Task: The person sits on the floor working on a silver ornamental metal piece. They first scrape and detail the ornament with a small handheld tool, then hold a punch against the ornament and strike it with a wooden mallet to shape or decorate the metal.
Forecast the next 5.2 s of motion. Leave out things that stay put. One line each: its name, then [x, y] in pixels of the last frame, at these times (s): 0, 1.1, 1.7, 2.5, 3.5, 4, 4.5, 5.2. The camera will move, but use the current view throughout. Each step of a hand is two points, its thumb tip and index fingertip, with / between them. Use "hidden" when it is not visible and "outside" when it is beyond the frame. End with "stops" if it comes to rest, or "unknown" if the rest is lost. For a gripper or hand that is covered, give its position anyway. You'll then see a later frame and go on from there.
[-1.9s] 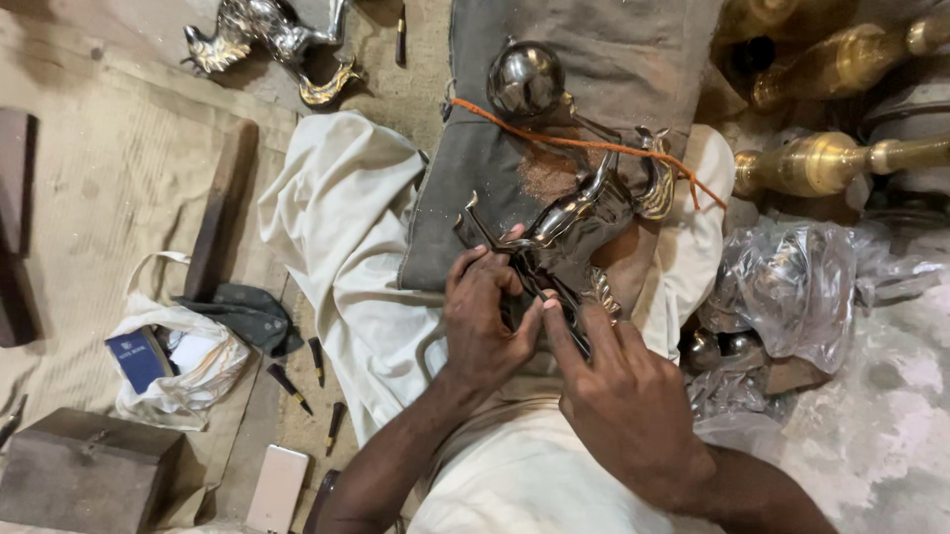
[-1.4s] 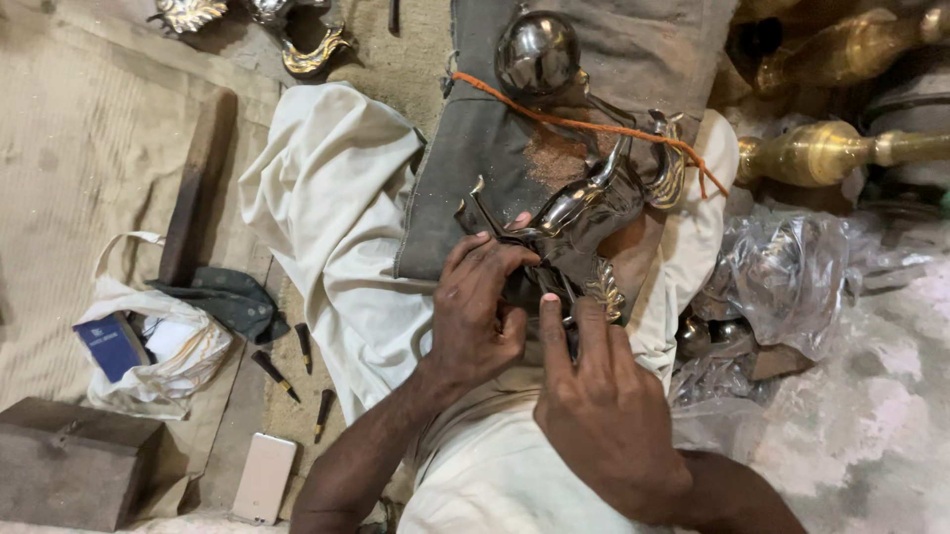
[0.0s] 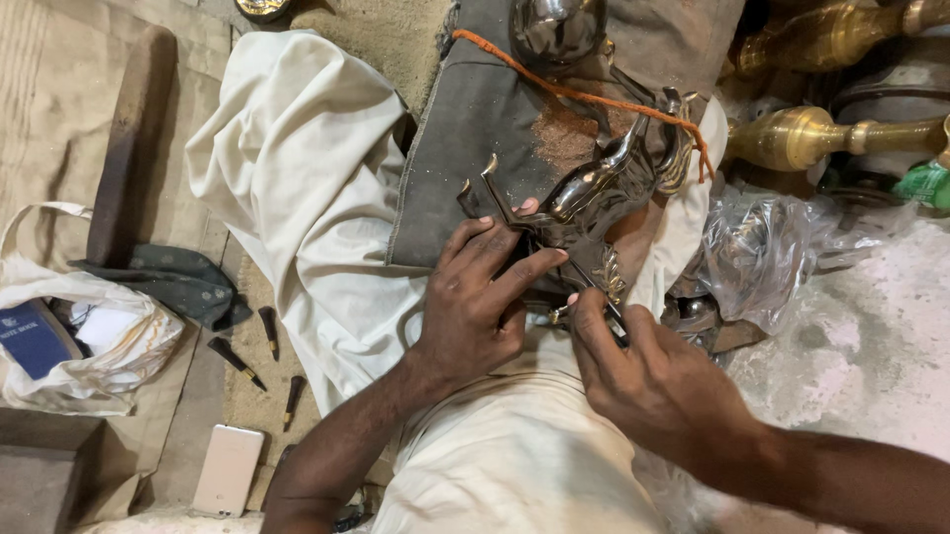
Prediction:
thin dark metal scribing tool: [597, 292] [784, 216] hidden hidden hidden hidden hidden [625, 345]
wooden-handled engraving punch: hidden hidden hidden hidden [620, 265] [700, 152] [685, 206] [645, 205]
left hand: [509, 299]/[557, 250] [496, 292]/[486, 275] [489, 208]/[475, 203] [416, 282]/[421, 256] [561, 273]/[585, 257] [436, 120]/[419, 98] [418, 96]/[415, 124] [413, 212]/[420, 213]
right hand: [632, 345]/[594, 317] [724, 217]/[782, 178] [593, 326]/[640, 292] [630, 232]/[651, 211] [581, 275]/[606, 247] [656, 109]/[680, 116] [653, 191]/[684, 167] [613, 174]/[617, 178]

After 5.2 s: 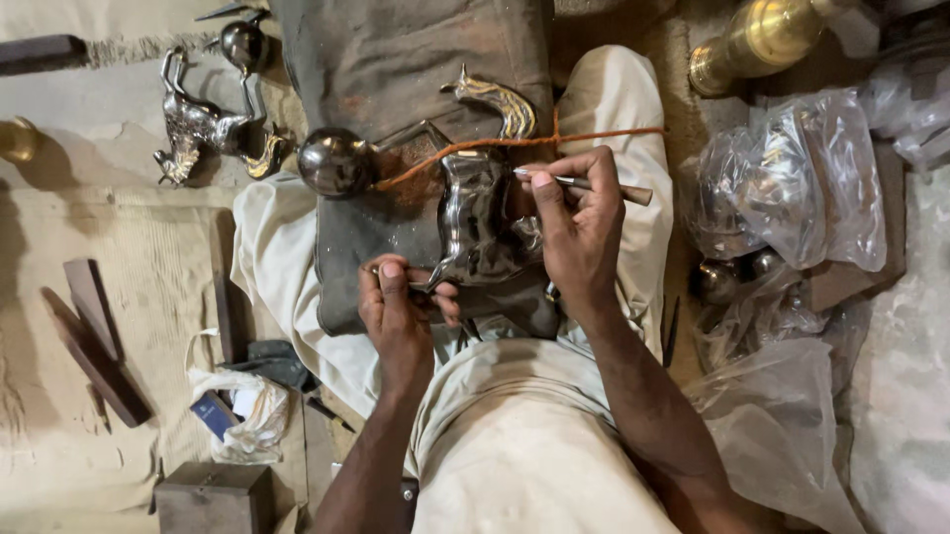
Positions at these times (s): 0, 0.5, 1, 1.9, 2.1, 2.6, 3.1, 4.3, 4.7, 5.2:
silver horse ornament on a ball: [475, 215] [475, 224] [473, 227] [472, 226] [473, 226] [473, 224] [454, 195] [397, 225] stops
wooden-handled engraving punch: [586, 184] [582, 184] [584, 200] [573, 233] [572, 234] [571, 230] [610, 112] [570, 192] [566, 199] [571, 187]
left hand: [386, 268]/[404, 265] [384, 290]/[402, 287] [387, 298]/[403, 295] [387, 294]/[404, 291] [387, 295]/[403, 292] [387, 291]/[405, 289] [376, 208]/[393, 196] [342, 144]/[337, 125] [359, 175]/[350, 152] [358, 175]/[348, 152]
right hand: [536, 170]/[546, 171] [525, 183]/[544, 176] [526, 197]/[544, 193] [514, 229]/[524, 227] [515, 232]/[525, 230] [516, 233]/[528, 232] [555, 122]/[565, 107] [523, 210]/[529, 196] [518, 208]/[534, 192] [524, 195]/[541, 182]

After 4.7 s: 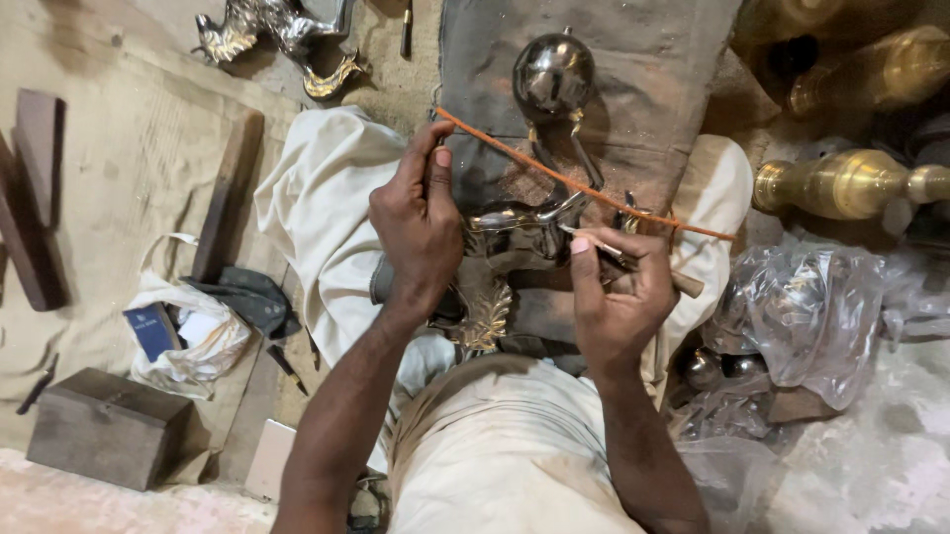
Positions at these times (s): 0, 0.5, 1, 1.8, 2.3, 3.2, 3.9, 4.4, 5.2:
silver horse ornament on a ball: [508, 234] [513, 237] [511, 239] [501, 236] [496, 235] [492, 231] [517, 223] stops
wooden-handled engraving punch: [631, 258] [639, 249] [635, 255] [628, 259] [621, 260] [621, 259] [588, 281] [603, 284] [576, 274]
left hand: [441, 149]/[441, 123] [443, 151]/[441, 123] [437, 148]/[438, 121] [431, 148]/[430, 121] [424, 145]/[422, 121] [420, 143]/[420, 117] [463, 254]/[447, 199] stops
right hand: [581, 246]/[602, 239] [590, 236]/[612, 231] [582, 248]/[599, 243] [572, 258]/[586, 257] [565, 264]/[581, 261] [561, 272]/[574, 266] [544, 281]/[558, 273] [561, 283]/[580, 276] [528, 271]/[538, 267]

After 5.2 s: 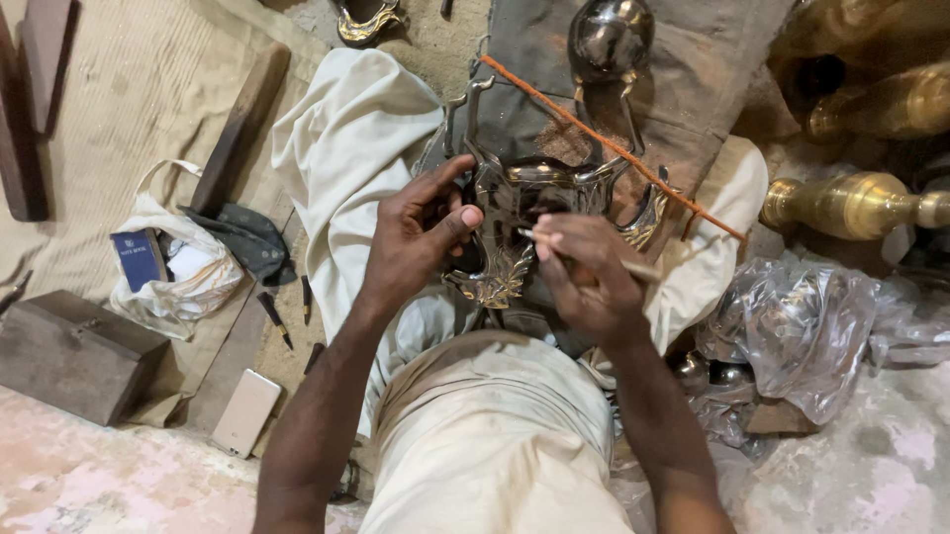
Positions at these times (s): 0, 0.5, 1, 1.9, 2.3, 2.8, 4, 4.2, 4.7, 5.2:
wooden-handled engraving punch: [591, 254] [587, 239] [587, 236] [622, 312] [647, 333] [644, 348] [611, 311] [529, 322] [405, 183] [462, 133]
left hand: [479, 216]/[470, 160] [484, 216]/[478, 163] [482, 218]/[473, 164] [531, 277]/[530, 271] [483, 252]/[486, 267] [550, 312]/[549, 304] [483, 308]/[454, 316] [516, 362]/[510, 305] [439, 228]/[428, 193] [484, 196]/[486, 118]
right hand: [542, 247]/[554, 241] [537, 225]/[545, 218] [534, 226]/[542, 219] [543, 293]/[568, 293] [563, 312]/[596, 316] [561, 331]/[587, 329] [549, 334]/[561, 310] [525, 340]/[526, 281] [706, 315]/[728, 306] [666, 320]/[659, 309]

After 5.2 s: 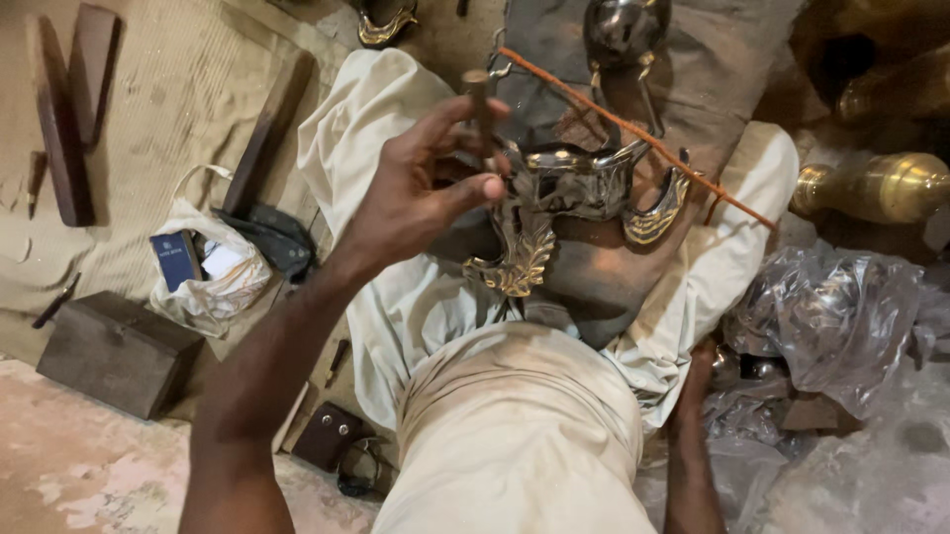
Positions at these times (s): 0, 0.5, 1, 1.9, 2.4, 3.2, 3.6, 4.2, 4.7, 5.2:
wooden-handled engraving punch: [481, 126] [594, 206] [589, 228] hidden hidden hidden [599, 209] [572, 193] [569, 175] [589, 222]
flat wooden mallet stick: hidden [830, 325] [699, 279] [479, 192] [555, 228] [643, 177] [713, 249] [710, 223] [726, 240] [774, 260]
left hand: [504, 187]/[504, 110] [533, 201]/[620, 186] [526, 208]/[621, 206] [491, 213]/[458, 191] [500, 239]/[463, 201] [502, 192]/[520, 165] [513, 199]/[599, 189] [520, 194]/[591, 161] [536, 198]/[582, 162] [505, 201]/[604, 201]
right hand: [692, 315]/[685, 304] [742, 339]/[793, 326] [690, 304]/[746, 288] [670, 199]/[609, 98] [687, 218]/[586, 141] [762, 225]/[741, 136] [683, 280]/[739, 244] [679, 281]/[736, 256] [692, 284]/[753, 256] [699, 280]/[775, 256]

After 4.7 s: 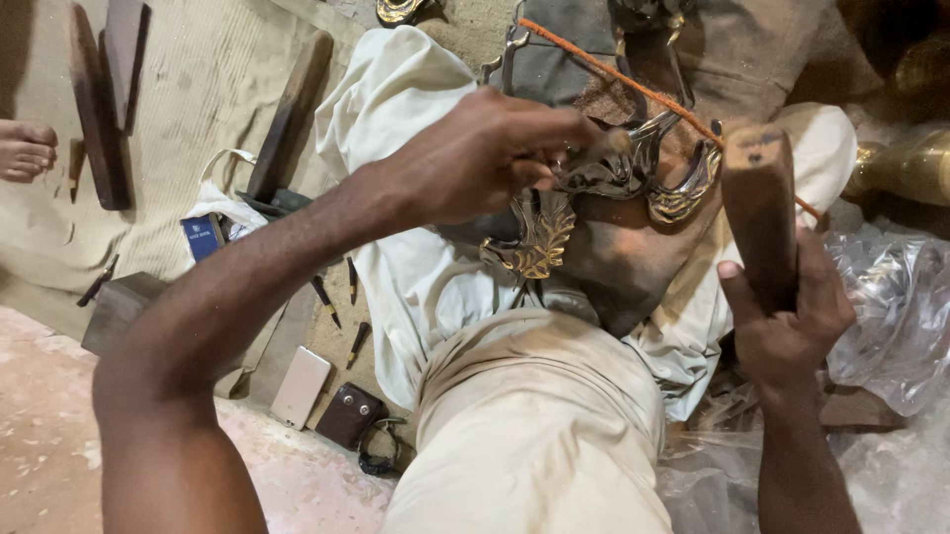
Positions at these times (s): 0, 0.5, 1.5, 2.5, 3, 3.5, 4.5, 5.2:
wooden-handled engraving punch: [591, 153] [612, 203] [590, 205] [481, 167] [488, 187] [506, 169] [549, 155] [622, 220]
flat wooden mallet stick: [762, 223] [815, 244] [713, 208] [550, 91] [443, 133] [501, 95] [703, 161] [735, 300]
left hand: [557, 178]/[605, 139] [524, 182]/[628, 181] [533, 182]/[615, 162] [520, 180]/[487, 151] [519, 186]/[480, 161] [538, 178]/[508, 149] [518, 180]/[583, 122] [541, 198]/[643, 201]
right hand: [723, 270]/[791, 240] [730, 266]/[815, 239] [757, 236]/[809, 210] [713, 85]/[616, 8] [643, 111]/[544, 47] [709, 109]/[682, 27] [764, 235]/[817, 150] [675, 317]/[726, 309]

